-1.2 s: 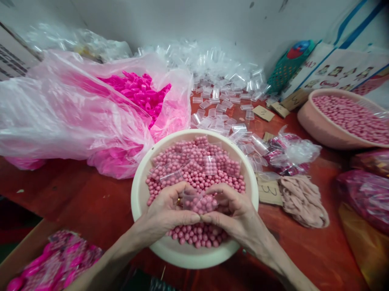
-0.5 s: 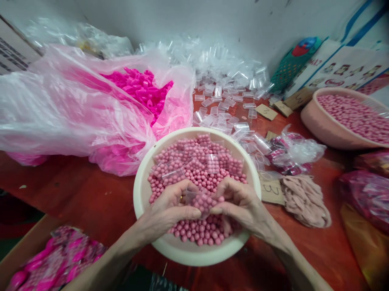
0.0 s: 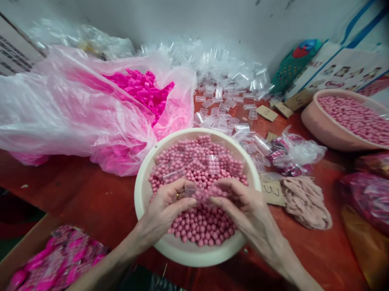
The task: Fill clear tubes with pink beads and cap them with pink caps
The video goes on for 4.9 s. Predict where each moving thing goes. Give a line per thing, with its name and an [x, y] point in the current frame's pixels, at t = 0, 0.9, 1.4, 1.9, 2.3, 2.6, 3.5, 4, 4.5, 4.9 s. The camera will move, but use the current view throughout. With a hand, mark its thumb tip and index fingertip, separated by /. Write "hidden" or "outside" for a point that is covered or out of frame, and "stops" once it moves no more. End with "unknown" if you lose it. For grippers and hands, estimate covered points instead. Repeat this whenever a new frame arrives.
clear plastic tube: [216, 192] [227, 178] stops
clear plastic tube: [193, 191] [207, 191] [206, 197] [200, 200] [160, 194] [152, 196] [154, 178] [160, 180] [173, 196] [171, 195]
left hand: [198, 201]/[198, 192] [209, 200]/[214, 197] [210, 204]/[213, 196] [207, 205]/[207, 189] [169, 202]/[161, 182] [161, 203]/[156, 191] [157, 182]/[160, 176] [158, 182]/[161, 183] [166, 205]/[168, 194] [173, 199]/[172, 191]
right hand: [215, 196]/[212, 187] [230, 180]/[223, 178] [238, 186]/[223, 175] [228, 195]/[209, 183] [269, 173]/[260, 163] [249, 175]/[244, 167] [206, 214]/[189, 195] [183, 214]/[172, 210] [174, 202]/[177, 208] [193, 214]/[189, 211]

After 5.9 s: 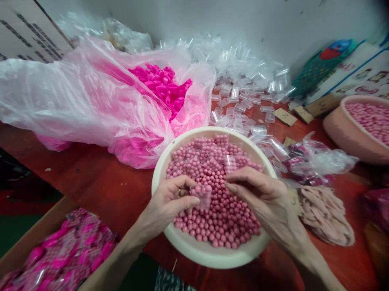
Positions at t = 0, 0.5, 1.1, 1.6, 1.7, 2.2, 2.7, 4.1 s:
clear plastic tube: [202, 196] [208, 197] [203, 189] [206, 194] [208, 195] [207, 186] [208, 179] [210, 179]
left hand: [202, 199]/[202, 194] [207, 202]/[207, 195] [200, 192]/[200, 176] [207, 201]/[219, 190] [207, 203]/[220, 194] [204, 186]/[205, 179] [201, 178]/[205, 174] [204, 171]/[206, 173]
right hand: [230, 187]/[225, 185] [218, 197]/[204, 189] [221, 195]/[216, 182] [217, 198]/[213, 201] [217, 201]/[219, 205] [222, 195]/[217, 193] [236, 195]/[229, 194] [304, 167]/[296, 162]

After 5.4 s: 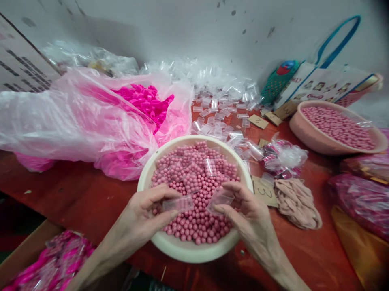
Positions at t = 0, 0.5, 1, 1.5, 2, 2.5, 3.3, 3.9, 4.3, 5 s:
clear plastic tube: [178, 205] [185, 212] [186, 206] [178, 207] [185, 203] [188, 202] [192, 205] [194, 211] [188, 215] [186, 212]
clear plastic tube: [220, 201] [215, 209] [219, 205] [227, 207] [203, 212] [206, 206] [210, 200] [212, 203] [204, 211] [203, 208]
left hand: [179, 210]/[182, 197] [164, 228]/[189, 217] [188, 210]/[183, 214] [174, 208]/[175, 217] [182, 210]/[185, 212] [192, 206]/[192, 202] [188, 213]/[191, 220] [200, 223]/[204, 203] [206, 232]/[208, 226] [197, 217]/[202, 214]
right hand: [218, 205]/[221, 188] [237, 229]/[214, 213] [241, 228]/[217, 210] [229, 211]/[225, 221] [214, 233]/[201, 221] [211, 209]/[207, 209] [215, 204]/[214, 199] [220, 203]/[218, 185] [211, 211]/[206, 200] [207, 214]/[206, 208]

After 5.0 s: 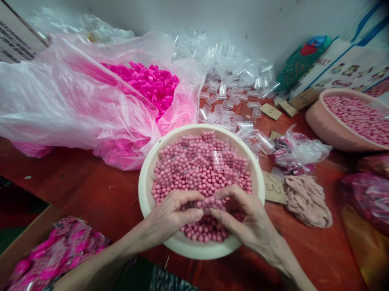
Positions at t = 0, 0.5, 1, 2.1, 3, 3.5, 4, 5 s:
clear plastic tube: [191, 207] [186, 208] [185, 210] [185, 209] [186, 208] [184, 211] [187, 195] [223, 207]
clear plastic tube: [210, 205] [207, 196] [207, 200] [204, 198] [204, 199] [204, 193] [210, 183] [211, 175]
left hand: [203, 213]/[208, 210] [203, 204]/[202, 205] [202, 209]/[200, 211] [201, 202]/[195, 212] [200, 204]/[194, 212] [198, 202]/[199, 203] [197, 200]/[198, 187] [192, 215]/[193, 209]
right hand: [215, 212]/[215, 205] [218, 206]/[216, 190] [220, 211]/[227, 207] [215, 207]/[212, 188] [218, 205]/[216, 200] [210, 202]/[208, 185] [218, 182]/[213, 174] [220, 208]/[217, 210]

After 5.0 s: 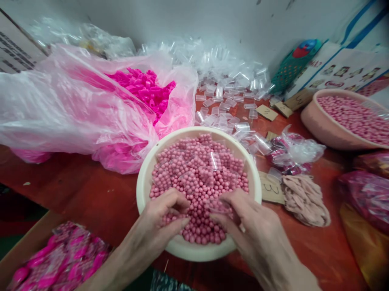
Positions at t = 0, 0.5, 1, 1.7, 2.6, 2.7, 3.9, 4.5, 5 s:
clear plastic tube: [219, 208] [203, 198] [205, 199] [199, 205] [208, 202] [209, 202] [207, 209] [209, 213] [205, 210]
left hand: [189, 217]/[190, 211] [186, 201]/[194, 193] [192, 207]/[196, 193] [204, 213]/[203, 211] [192, 218]/[199, 214] [192, 216]/[201, 212] [210, 224]/[206, 220] [208, 222]/[209, 223] [206, 219]/[205, 213]
right hand: [216, 210]/[214, 211] [216, 221]/[196, 212] [202, 201]/[201, 201] [200, 214]/[197, 203] [215, 207]/[207, 206] [215, 207]/[208, 207] [214, 221]/[208, 209] [211, 224]/[219, 223] [223, 205]/[219, 205]

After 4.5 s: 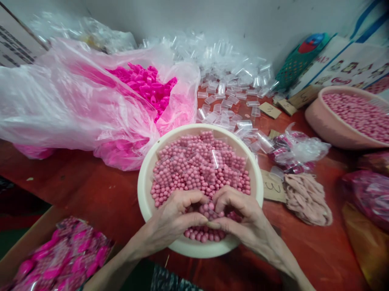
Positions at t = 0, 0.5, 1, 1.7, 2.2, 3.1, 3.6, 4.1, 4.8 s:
clear plastic tube: [210, 210] [207, 208] [204, 205] [197, 203] [176, 179] [180, 181] stops
plastic bag of pink caps: [118, 104] [118, 104] [118, 104] [118, 104] [118, 104] [118, 104] [118, 104] [109, 111] [115, 113]
left hand: [209, 219]/[210, 221] [207, 216]/[206, 210] [206, 216]/[210, 212] [203, 209]/[201, 200] [179, 185]/[178, 173] [160, 183]/[159, 173] [72, 139]/[68, 132] [81, 113]/[77, 107] [43, 153]/[34, 148]
right hand: [213, 221]/[220, 220] [224, 203]/[221, 203] [212, 214]/[199, 204] [220, 204]/[220, 200] [212, 207]/[211, 214] [220, 213]/[211, 215] [218, 213]/[211, 213] [220, 215]/[214, 218] [219, 212]/[212, 218]

